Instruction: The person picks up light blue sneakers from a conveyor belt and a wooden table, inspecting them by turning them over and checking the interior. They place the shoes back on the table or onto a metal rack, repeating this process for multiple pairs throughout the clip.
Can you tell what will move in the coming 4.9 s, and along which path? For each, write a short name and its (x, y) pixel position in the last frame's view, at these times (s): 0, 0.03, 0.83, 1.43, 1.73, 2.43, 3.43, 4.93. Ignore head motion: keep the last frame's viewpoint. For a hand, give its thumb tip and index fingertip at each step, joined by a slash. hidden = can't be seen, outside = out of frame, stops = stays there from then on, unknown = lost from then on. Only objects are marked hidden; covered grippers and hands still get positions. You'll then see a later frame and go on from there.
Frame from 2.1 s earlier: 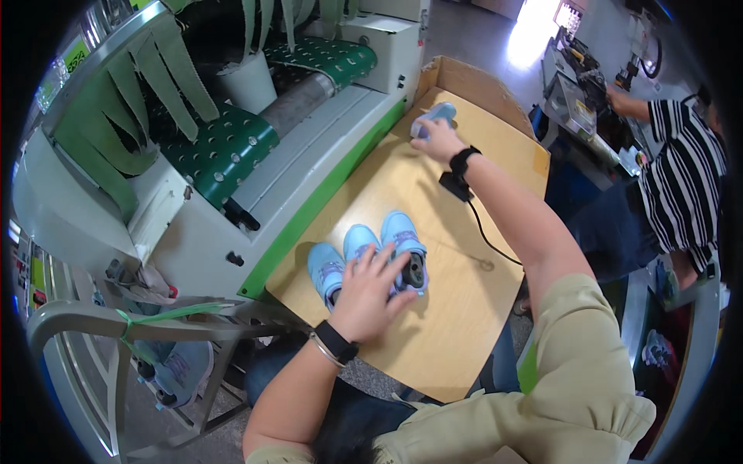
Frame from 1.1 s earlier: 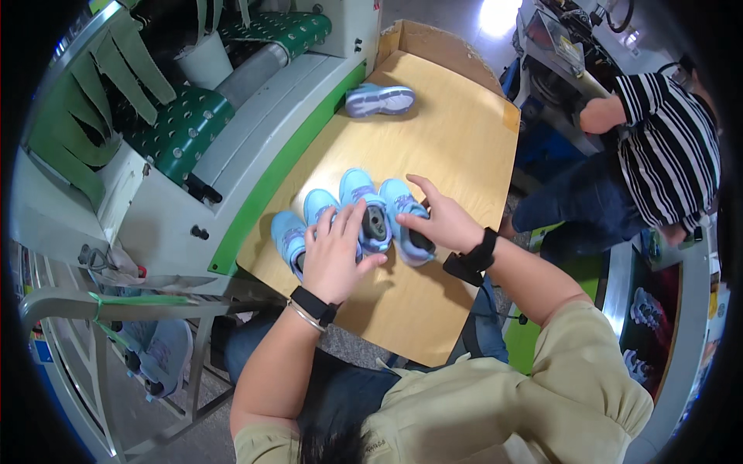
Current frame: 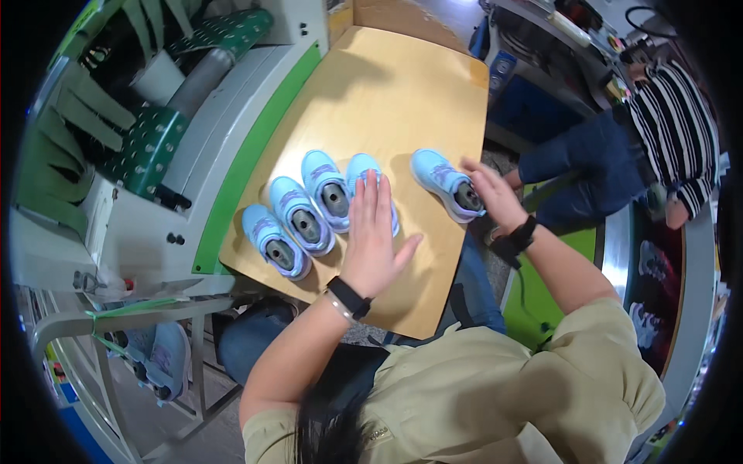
light blue sneaker: (367, 186) (367, 186) (167, 114) (123, 135) (123, 135) (123, 135) (123, 135) hidden
light blue sneaker: (447, 184) (441, 184) (345, 38) (203, 18) (203, 18) (203, 18) (203, 18) hidden
light blue sneaker: (327, 190) (327, 190) (327, 190) (327, 190) (327, 190) (327, 190) (133, 140) (115, 129)
light blue sneaker: hidden hidden hidden (542, 84) (542, 84) (358, 89) (239, 9) (189, 33)
left hand: (403, 230)/(368, 174) (408, 227)/(375, 174) (191, 120)/(138, 114) (352, 233)/(313, 178) (355, 235)/(321, 173) (359, 235)/(324, 185) (149, 131)/(102, 143) (335, 249)/(299, 194)
right hand: (466, 186)/(462, 163) (458, 189)/(456, 167) (357, 56)/(373, 15) (353, 164)/(337, 132) (407, 194)/(399, 161) (368, 98)/(366, 94) (249, 19)/outside (303, 114)/(310, 97)

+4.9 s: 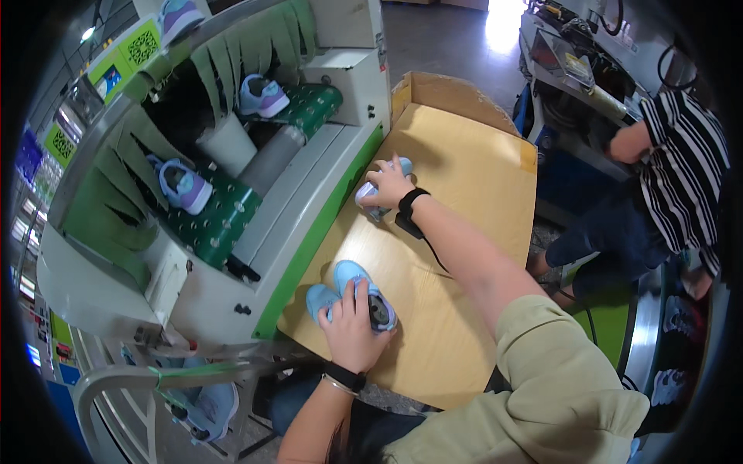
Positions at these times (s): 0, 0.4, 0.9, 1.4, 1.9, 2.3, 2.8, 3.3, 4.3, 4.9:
light blue sneaker: (382, 187) (425, 253) (386, 275) (381, 274) (390, 279) (391, 282) (382, 275) (385, 279) (385, 279) (399, 274)
light blue sneaker: hidden hidden hidden hidden hidden hidden (530, 165) (399, 149) (428, 254) (448, 280)
left hand: (390, 332)/(362, 281) (387, 328)/(360, 281) (385, 322)/(357, 280) (385, 329)/(357, 281) (382, 327)/(358, 281) (381, 328)/(357, 281) (385, 328)/(357, 283) (387, 333)/(355, 285) (368, 335)/(340, 283) (413, 303)/(383, 257)
right hand: (363, 198)/(369, 180) (432, 259)/(439, 224) (395, 310)/(407, 261) (379, 283)/(383, 251) (396, 314)/(402, 277) (397, 320)/(402, 281) (387, 296)/(390, 255) (379, 170)/(386, 138) (414, 255)/(407, 232) (435, 303)/(451, 258)

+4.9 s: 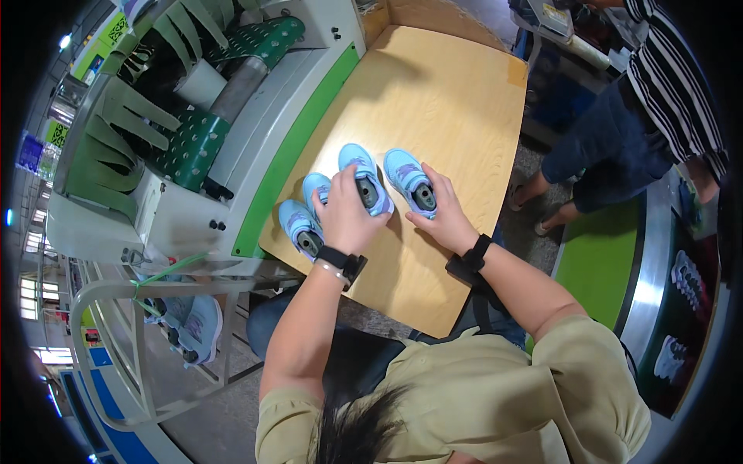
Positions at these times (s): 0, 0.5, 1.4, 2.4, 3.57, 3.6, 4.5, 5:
light blue sneaker: (365, 179) (181, 129) (150, 135) (150, 135) (150, 135) (150, 135) hidden hidden
light blue sneaker: (410, 182) (407, 184) (190, 62) (190, 62) (190, 62) (190, 62) hidden hidden
light blue sneaker: hidden hidden (400, 84) (363, 204) stops
light blue sneaker: hidden hidden hidden hidden (625, 129) (625, 129) (625, 129) (399, 68)
left hand: (385, 212)/(351, 164) (197, 129)/(153, 132) (365, 248)/(345, 189) (356, 238)/(342, 188) (357, 239)/(343, 194) (357, 239)/(343, 194) (373, 243)/(339, 190) (378, 244)/(356, 191)
right hand: (411, 213)/(425, 165) (412, 215)/(424, 168) (276, 49)/(282, 25) (357, 189)/(350, 187) (359, 191)/(352, 184) (360, 190)/(352, 183) (358, 165)/(360, 173) (387, 87)/(391, 78)

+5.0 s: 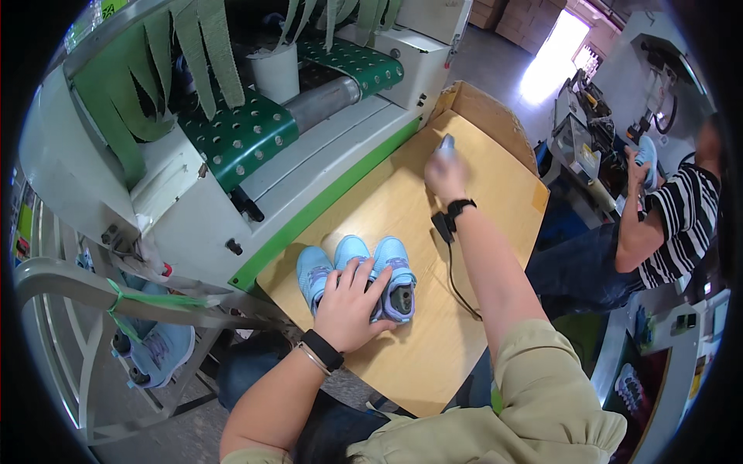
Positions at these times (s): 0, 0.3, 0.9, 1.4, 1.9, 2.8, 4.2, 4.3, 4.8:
light blue sneaker: (445, 157) (440, 230) (432, 261) (429, 291) (438, 281) (420, 261) stops
light blue sneaker: (646, 160) (646, 160) (646, 160) (646, 160) (646, 160) (475, 153) (307, 308) (304, 306) (318, 303)
left hand: (392, 325)/(391, 269) (385, 322)/(383, 267) (381, 316)/(382, 262) (381, 316)/(383, 266) (381, 317)/(381, 266) (404, 328)/(408, 275) (268, 254)/(320, 241) (270, 257)/(314, 241) (285, 258)/(334, 249)
right hand: (425, 170)/(432, 162) (441, 266)/(429, 240) (423, 270)/(447, 241) (413, 330)/(436, 302) (418, 319)/(451, 287) (439, 165)/(454, 145) (394, 334)/(390, 309) (380, 332)/(375, 303) (380, 319)/(375, 294)

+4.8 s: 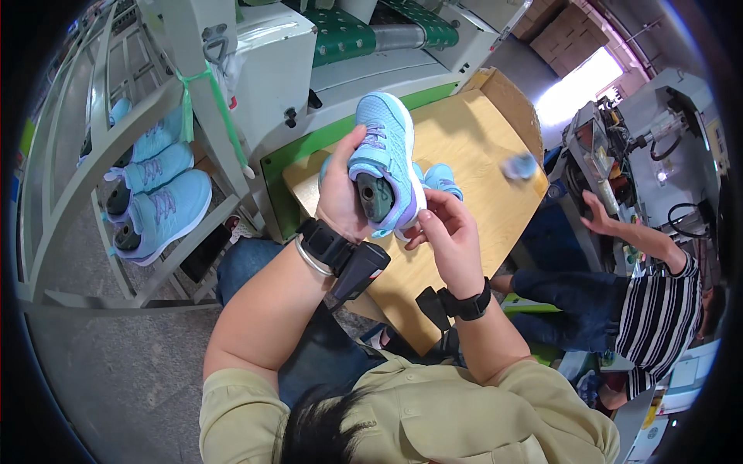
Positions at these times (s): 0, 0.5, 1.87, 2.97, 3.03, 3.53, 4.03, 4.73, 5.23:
light blue sneaker: (385, 162) (388, 167) (473, 208) (474, 209) (470, 207) (469, 217) stops
light blue sneaker: (519, 168) (519, 168) (519, 168) (557, 216) stops
left hand: (356, 126)/(399, 133) (363, 131)/(403, 141) (438, 230)/(441, 204) (475, 235)/(480, 193) (470, 238)/(478, 197) (469, 242)/(470, 202) unknown
right hand: (420, 211)/(415, 192) (418, 216)/(413, 208) (487, 128)/(504, 107) (484, 240)/(504, 216) stops

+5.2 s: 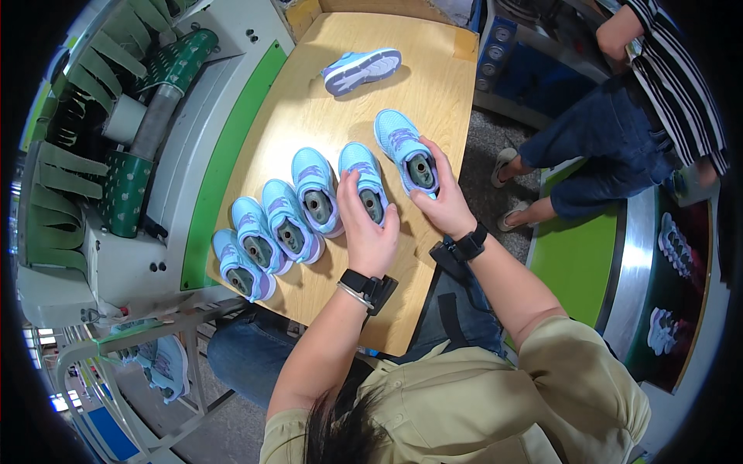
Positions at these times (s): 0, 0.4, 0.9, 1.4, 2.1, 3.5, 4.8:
light blue sneaker: (317, 191) (317, 191) (317, 191) (317, 191) (317, 191) (330, 200) (100, 183)
light blue sneaker: (363, 183) (364, 184) (365, 187) (101, 180) (89, 187) (89, 187) hidden
light blue sneaker: (406, 152) (407, 153) (405, 155) (404, 155) (158, 50) hidden hidden
light blue sneaker: (361, 71) (361, 71) (361, 71) (361, 71) hidden (382, 184) (157, 64)
light blue sneaker: hidden (357, 32) (357, 32) (357, 32) (357, 32) (357, 32) (296, 99)
left hand: (388, 206)/(354, 171) (389, 206)/(354, 171) (390, 211)/(345, 177) (116, 173)/(84, 189) (360, 217)/(310, 165) (361, 215)/(309, 178) (329, 248)/(290, 200)
right hand: (415, 192)/(422, 142) (416, 193)/(422, 143) (412, 190)/(423, 140) (404, 193)/(423, 143) (177, 60)/(177, 20) (382, 211)/(390, 162) (284, 116)/(263, 100)

